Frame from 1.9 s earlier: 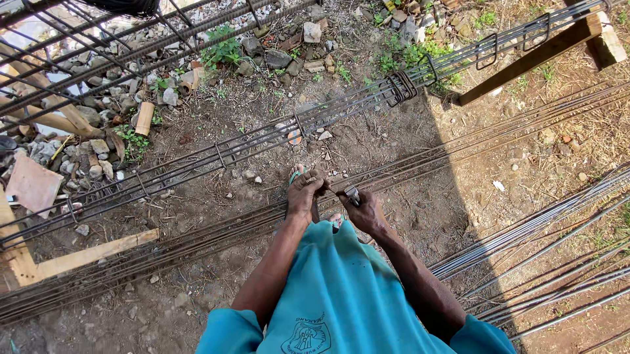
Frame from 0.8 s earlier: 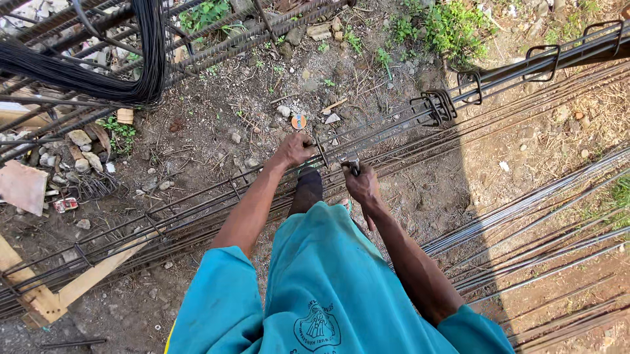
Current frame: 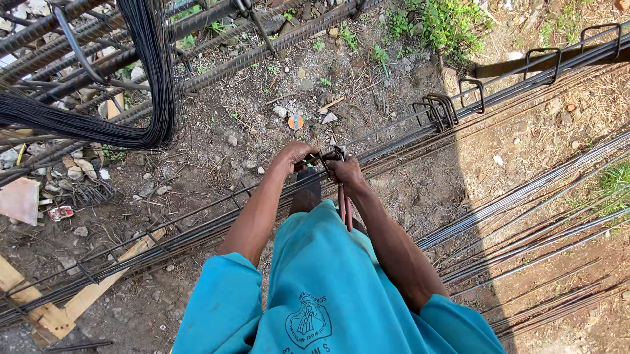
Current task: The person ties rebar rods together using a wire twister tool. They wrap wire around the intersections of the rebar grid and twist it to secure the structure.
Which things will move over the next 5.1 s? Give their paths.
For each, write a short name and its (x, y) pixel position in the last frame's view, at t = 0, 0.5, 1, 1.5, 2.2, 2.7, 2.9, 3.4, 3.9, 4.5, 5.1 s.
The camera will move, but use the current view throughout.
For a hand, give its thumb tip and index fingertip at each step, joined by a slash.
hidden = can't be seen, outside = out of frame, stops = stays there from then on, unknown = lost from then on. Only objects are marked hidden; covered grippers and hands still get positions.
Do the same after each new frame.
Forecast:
red-handled wire twisting pliers: (342, 185) (343, 183) (356, 187) (339, 178) (339, 179) (344, 186) stops
short piece of tie wire: (320, 157) (321, 157) (334, 163) (320, 155) (321, 157) (320, 158) (318, 156) (322, 155) (321, 160) stops
left hand: (319, 146)/(315, 154) (316, 147)/(309, 155) (322, 153)/(314, 159) (318, 149)/(316, 150) (320, 158)/(320, 159) (319, 164)/(318, 154) (316, 166)/(317, 156) (311, 166)/(317, 153) (321, 161)/(317, 155) stops
right hand: (328, 164)/(328, 163) (330, 162)/(329, 165) (344, 172)/(344, 174) (323, 162)/(325, 166) (319, 157)/(332, 158) (321, 160)/(325, 163) stops

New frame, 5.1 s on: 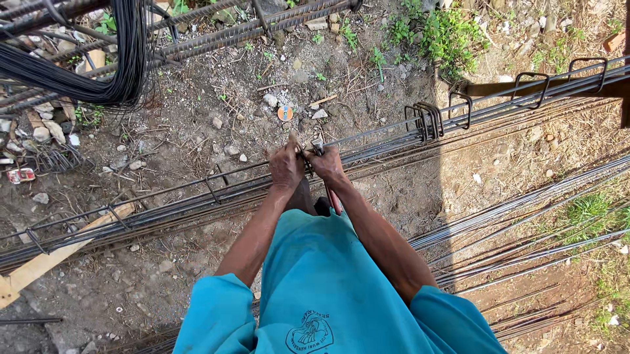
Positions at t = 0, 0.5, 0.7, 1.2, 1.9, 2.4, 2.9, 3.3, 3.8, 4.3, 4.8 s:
red-handled wire twisting pliers: (328, 181) (329, 180) (332, 176) (321, 159) (335, 167) (324, 150) (339, 104) (317, 155) (336, 124) (319, 113) (333, 111)
short piece of tie wire: (301, 150) (300, 151) (307, 149) (304, 144) (302, 144) (307, 149) (311, 129) (309, 123) (312, 119) (307, 119) (305, 122)
left hand: (300, 154)/(292, 132) (299, 142)/(298, 141) (300, 143)/(299, 145) (300, 142)/(301, 146) (307, 151)/(304, 153) (309, 148)/(307, 150) (304, 135)/(303, 144) (303, 131)/(301, 137) (300, 130)/(302, 128) stops
right hand: (302, 152)/(309, 154) (309, 155)/(315, 151) (312, 156)/(313, 156) (308, 158)/(307, 153) (305, 151)/(312, 152) (319, 163)/(321, 162) (308, 116)/(308, 104) (332, 163)/(302, 148) (347, 138)/(340, 135) (330, 128)/(327, 124) (340, 117)/(340, 115)

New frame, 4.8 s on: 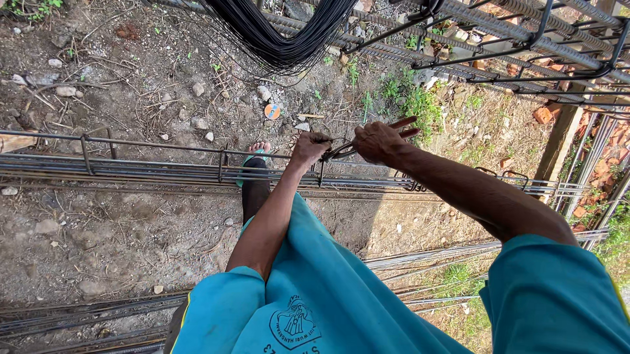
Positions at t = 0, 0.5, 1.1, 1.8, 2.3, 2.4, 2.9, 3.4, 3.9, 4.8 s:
red-handled wire twisting pliers: (362, 141) (364, 156) (375, 153) (370, 149) (395, 266) (388, 282) (384, 316) (392, 325) (418, 339) (435, 288)
short piece of tie wire: (335, 140) hidden hidden hidden (374, 255) (366, 265) (386, 306) (411, 336) (398, 325) hidden
left hand: (330, 148)/(332, 143) (354, 165)/(351, 151) (361, 163)/(362, 142) (367, 156)/(364, 149) (378, 256)/(378, 253) (374, 273)/(378, 271) (393, 308)/(386, 306) (403, 353)/(398, 345) (388, 320)/(393, 321) (411, 194)/(425, 161)
right hand: (368, 149)/(366, 147) (350, 176)/(354, 152) (374, 167)/(390, 167) (384, 160)/(390, 150) (404, 283)/(404, 281) (394, 299)/(393, 298) (393, 331)/(383, 318) (395, 316)/(384, 306) (409, 338)/(395, 332) (427, 275)/(422, 271)

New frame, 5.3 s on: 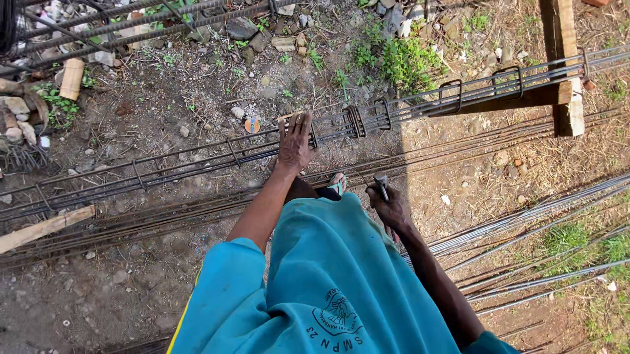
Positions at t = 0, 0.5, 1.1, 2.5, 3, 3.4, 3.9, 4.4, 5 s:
red-handled wire twisting pliers: (385, 199) (342, 158) (344, 164) (349, 164) (349, 162) (355, 163) (382, 197) (365, 179) (358, 183)
short piece of tie wire: hidden hidden hidden hidden hidden (339, 143) hidden hidden (340, 158)
rectangular steel stirrup: (312, 135) (314, 134) (316, 139) (318, 137) (323, 133) stops
left hand: (321, 148)/(309, 112) (323, 152)/(312, 113) (321, 147)/(314, 144) (322, 155)/(312, 150) (330, 142)/(327, 150) (332, 143)/(325, 148) (331, 146)/(326, 158) (331, 143)/(328, 152) (331, 143)/(327, 153)
right hand: (369, 189)/(368, 191) (341, 133)/(342, 136) (340, 140)/(341, 143) (342, 140)/(343, 142) (341, 140)/(340, 144) (340, 146)/(342, 149) (372, 192)/(372, 196) (360, 181)/(360, 183) (353, 167)/(349, 161)

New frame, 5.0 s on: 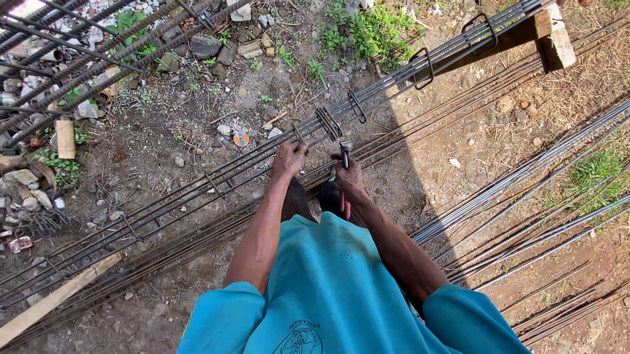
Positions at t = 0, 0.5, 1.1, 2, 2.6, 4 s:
red-handled wire twisting pliers: (345, 175) (330, 170) (329, 164) (326, 159) (323, 163) (325, 164)
short piece of tie wire: (320, 154) (311, 150) (309, 150) (301, 147) stops
left hand: (305, 142)/(305, 153) (306, 146)/(301, 149) (308, 148)/(299, 147) (295, 144)/(276, 129) (294, 146)/(284, 132) (299, 143)/(302, 143)
right hand: (336, 160)/(331, 155) (315, 155)/(314, 153) (315, 152)/(316, 158) (300, 146)/(311, 154) stops

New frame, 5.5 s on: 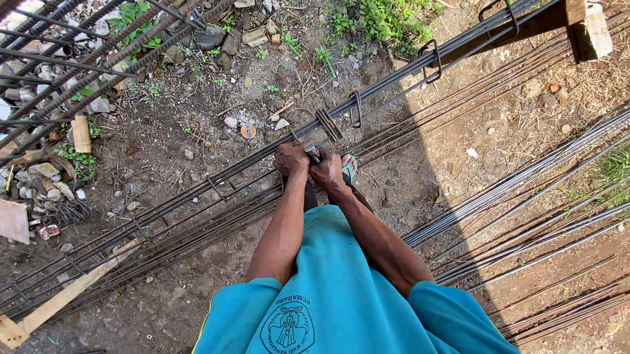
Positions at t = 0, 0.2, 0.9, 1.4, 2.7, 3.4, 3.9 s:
red-handled wire twisting pliers: (318, 163) (319, 159) (321, 157) (322, 152) (315, 191) (317, 197) (323, 207)
short piece of tie wire: (306, 157) (308, 155) (308, 150) (308, 150) (311, 158) (308, 161) (313, 174)
left hand: (310, 145)/(304, 150) (306, 145)/(304, 149) (308, 147)/(309, 153) (309, 147)/(308, 157) (307, 146)/(303, 155) (308, 149)/(307, 158) (306, 165)/(308, 161)
right hand: (307, 154)/(312, 160) (308, 156)/(312, 159) (313, 153)/(315, 155) (313, 152)/(316, 153) (305, 167)/(308, 172) (305, 175)/(306, 184) (312, 181)/(313, 189)

